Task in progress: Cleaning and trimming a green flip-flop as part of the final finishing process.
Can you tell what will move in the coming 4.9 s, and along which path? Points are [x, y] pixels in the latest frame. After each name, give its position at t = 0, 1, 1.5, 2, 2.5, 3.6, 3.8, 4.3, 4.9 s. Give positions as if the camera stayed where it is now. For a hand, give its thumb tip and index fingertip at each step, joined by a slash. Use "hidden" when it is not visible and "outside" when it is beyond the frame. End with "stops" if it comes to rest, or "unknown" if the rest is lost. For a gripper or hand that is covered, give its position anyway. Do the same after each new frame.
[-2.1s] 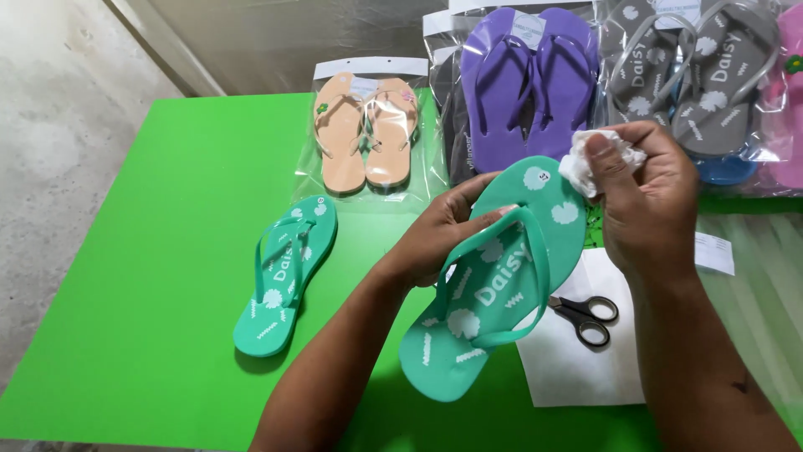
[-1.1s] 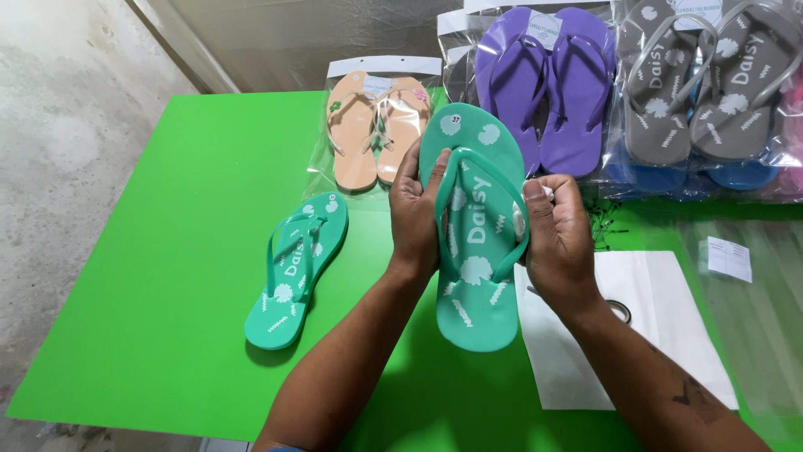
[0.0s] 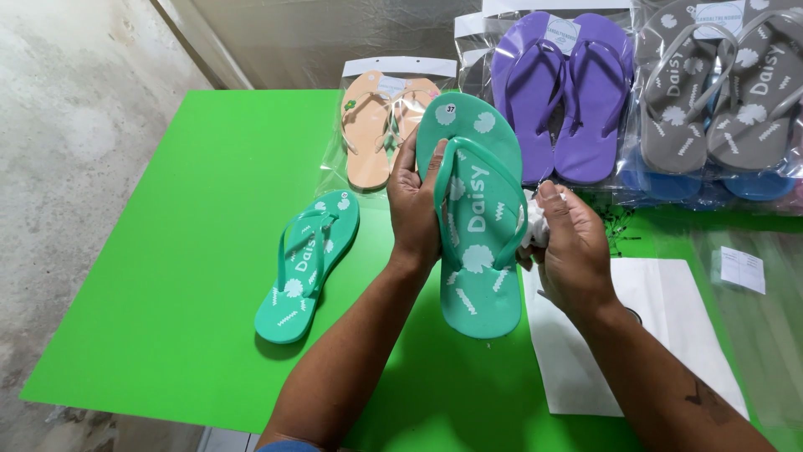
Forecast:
green Daisy flip-flop (right foot): [473, 213] [428, 189] [387, 176] [461, 217] [438, 286] [433, 303] stops
green Daisy flip-flop (left foot): [306, 265] [306, 265] [306, 265] [306, 265] [320, 249] [448, 249] [474, 227] [480, 233] [485, 279]
large crumpled white tissue: [540, 220] [500, 233] [503, 250] [523, 246] [487, 270] [518, 246] [538, 230] [547, 223] [553, 193]
left hand: [440, 144]/[429, 121] [382, 131]/[364, 109] [319, 125]/[336, 120] [409, 140]/[431, 168] [318, 214]/[297, 174] [472, 204]/[467, 173] [448, 137]/[425, 110] [500, 184]/[489, 180] [520, 232]/[509, 234]
right hand: [547, 186]/[528, 211] [491, 229]/[492, 271] [488, 229]/[495, 272] [482, 238]/[489, 258] [462, 266]/[483, 303] [480, 231]/[475, 239] [512, 206]/[502, 226] [540, 191]/[523, 209] [543, 203]/[554, 190]

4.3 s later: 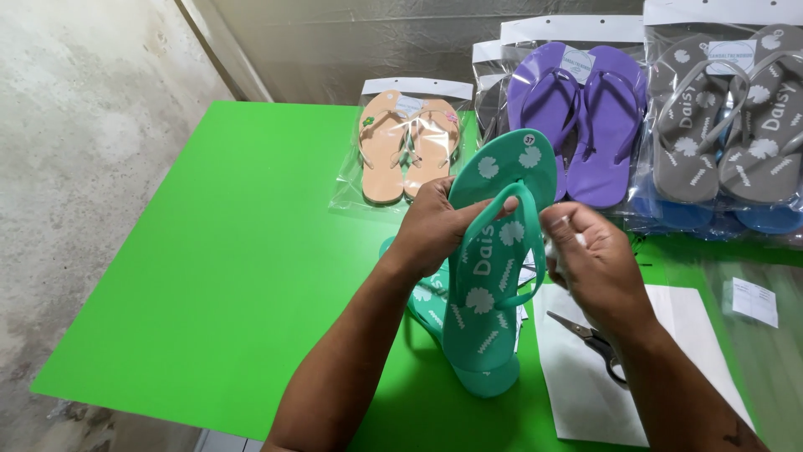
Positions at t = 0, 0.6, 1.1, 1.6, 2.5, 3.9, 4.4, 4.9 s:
green Daisy flip-flop (left foot): [494, 251] [499, 298] [580, 248] [561, 270] [548, 272] [556, 263] [546, 257] [525, 236]
large crumpled white tissue: [561, 245] [568, 216] [617, 198] [644, 188] [595, 215] [647, 201] [620, 200] [608, 211]
left hand: [518, 205]/[505, 200] [534, 252]/[523, 254] [563, 257]/[588, 221] [592, 295]/[596, 258] [583, 301]/[586, 273] [578, 283]/[587, 250] [535, 204]/[583, 225] [493, 187]/[539, 190]
right hand: [555, 214]/[538, 231] [558, 225]/[569, 213] [592, 204]/[625, 198] [620, 201]/[655, 193] [578, 228]/[596, 207] [618, 214]/[643, 207] [594, 213]/[622, 215] [584, 227]/[616, 222]

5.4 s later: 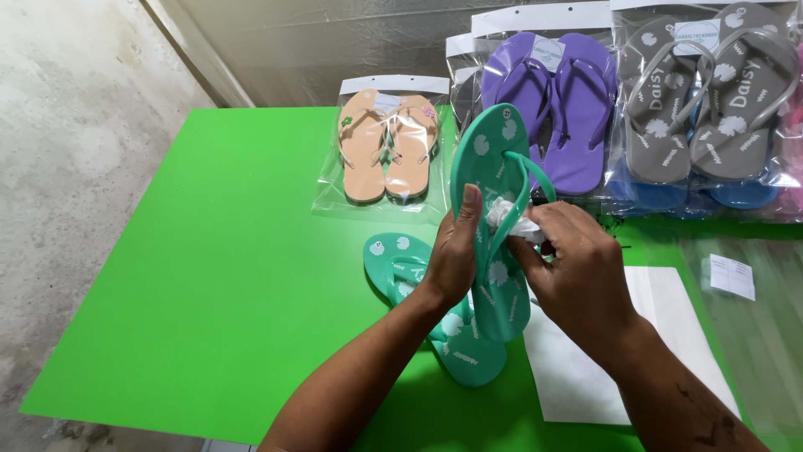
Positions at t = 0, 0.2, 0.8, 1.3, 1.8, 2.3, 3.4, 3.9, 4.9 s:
green Daisy flip-flop (left foot): [494, 222] [480, 209] [471, 204] [445, 188] [515, 250] [500, 228] [412, 178] [443, 193] [477, 227]
large crumpled white tissue: [512, 220] [506, 238] [486, 258] [501, 304] [644, 157] [567, 192] [544, 217] [543, 224] [543, 224]
small white tissue wad: hidden hidden hidden hidden hidden hidden [489, 250] [505, 258] [490, 228]
left hand: [473, 186]/[515, 187] [451, 181]/[463, 171] [442, 171]/[493, 173] [403, 156]/[469, 156] [510, 217]/[517, 222] [484, 200]/[493, 196] [378, 152]/[392, 162] [410, 165]/[424, 175] [471, 197]/[463, 194]
right hand: [511, 236]/[523, 214] [497, 252]/[500, 227] [479, 281]/[485, 249] [499, 320]/[501, 320] [602, 170]/[631, 161] [538, 200]/[556, 207] [542, 219]/[544, 219] [501, 280]/[494, 252] [489, 241]/[493, 227]

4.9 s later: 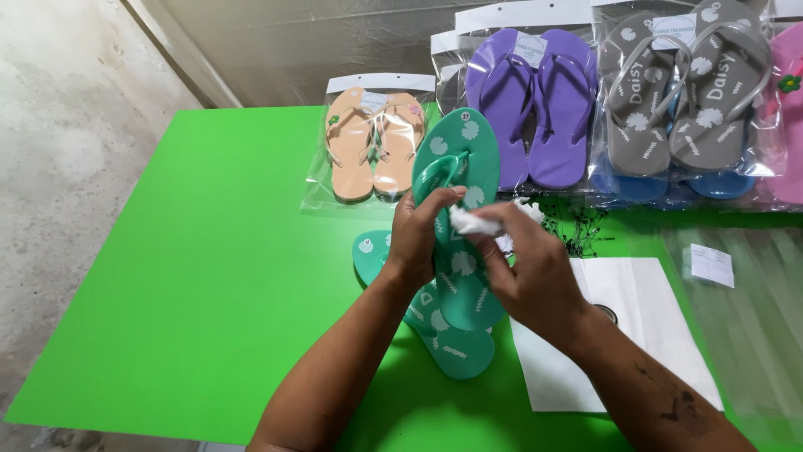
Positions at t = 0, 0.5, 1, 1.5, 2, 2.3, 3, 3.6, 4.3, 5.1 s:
green Daisy flip-flop (left foot): [462, 222] [471, 221] [493, 249] [501, 268] [500, 261] [498, 261] [501, 267] [486, 234] [429, 193] [435, 194]
small white tissue wad: [473, 222] [500, 206] [549, 173] [544, 182] [577, 160] [556, 152] [564, 155] [536, 167] [473, 209] [492, 213]
left hand: [456, 192]/[448, 190] [472, 198]/[457, 186] [501, 231]/[499, 220] [515, 251]/[505, 251] [509, 242]/[511, 228] [509, 243]/[510, 234] [512, 249]/[506, 248] [485, 224]/[476, 211] [423, 188]/[402, 177] [397, 144]/[461, 161]
right hand: [473, 234]/[476, 221] [490, 214]/[500, 188] [537, 173]/[552, 163] [535, 179]/[547, 167] [564, 158]/[567, 142] [555, 159]/[559, 141] [567, 151]/[568, 143] [537, 172]/[536, 163] [475, 214]/[468, 210] [488, 216]/[481, 207]

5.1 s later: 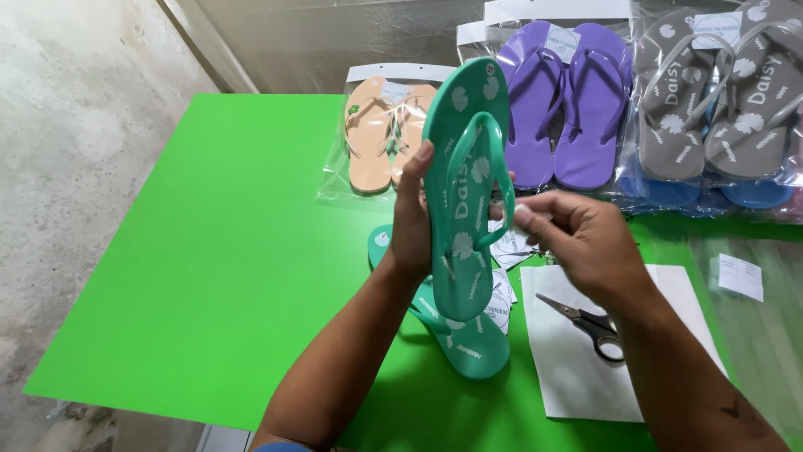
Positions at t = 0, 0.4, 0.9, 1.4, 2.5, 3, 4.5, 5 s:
green Daisy flip-flop (left foot): [464, 191] [523, 243] [511, 249] [483, 235] [447, 211] [424, 195] [489, 213] [493, 213]
small white tissue wad: [521, 213] [621, 144] [574, 166] [494, 218] [447, 274] [447, 279] [485, 226] [496, 216]
left hand: [428, 138]/[493, 158] [563, 239]/[554, 171] [516, 197]/[518, 167] [478, 172]/[470, 154] [464, 152]/[421, 142] [413, 136]/[425, 134] [442, 164]/[517, 171] [461, 178]/[513, 181]
right hand: [516, 217]/[508, 206] [622, 148]/[630, 134] [584, 174]/[585, 158] [498, 235]/[493, 209] [461, 291]/[443, 270] [461, 293]/[441, 276] [500, 249]/[493, 232] [506, 232]/[508, 225]

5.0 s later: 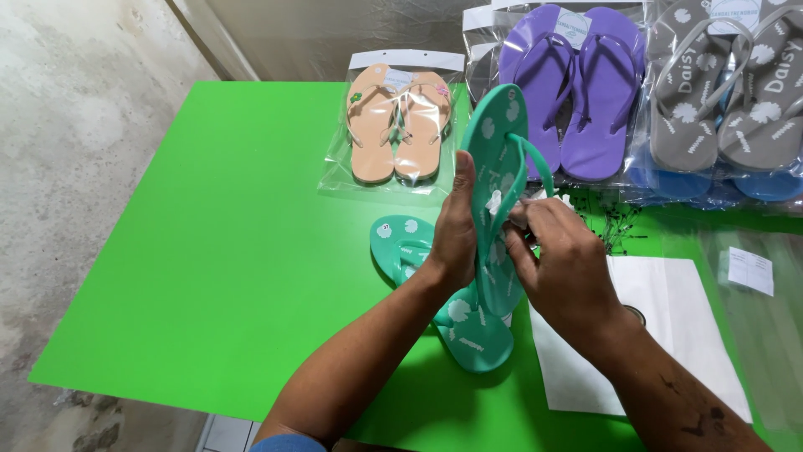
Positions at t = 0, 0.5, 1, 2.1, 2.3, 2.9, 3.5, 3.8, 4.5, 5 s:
green Daisy flip-flop (left foot): [497, 202] [466, 176] [437, 159] [501, 212] [518, 228] [532, 257] [532, 258] [518, 242] [551, 236] [538, 252]
small white tissue wad: [499, 205] [487, 219] [464, 252] [517, 189] [550, 166] [530, 179] [592, 148] [597, 153] [627, 139] [626, 144]
left hand: [464, 166]/[518, 169] [421, 147]/[487, 141] [382, 139]/[443, 117] [499, 199]/[497, 196] [529, 217]/[518, 203] [540, 238]/[542, 243] [544, 244]/[550, 239] [551, 235]/[540, 183] [564, 270]/[580, 171] [546, 227]/[544, 213]
right hand: [510, 222]/[512, 214] [492, 230]/[485, 215] [475, 260]/[467, 256] [524, 198]/[529, 191] [558, 175]/[565, 174] [542, 192]/[548, 184] [603, 153]/[615, 154] [611, 156]/[623, 148] [647, 144]/[636, 132] [637, 139]/[645, 135]

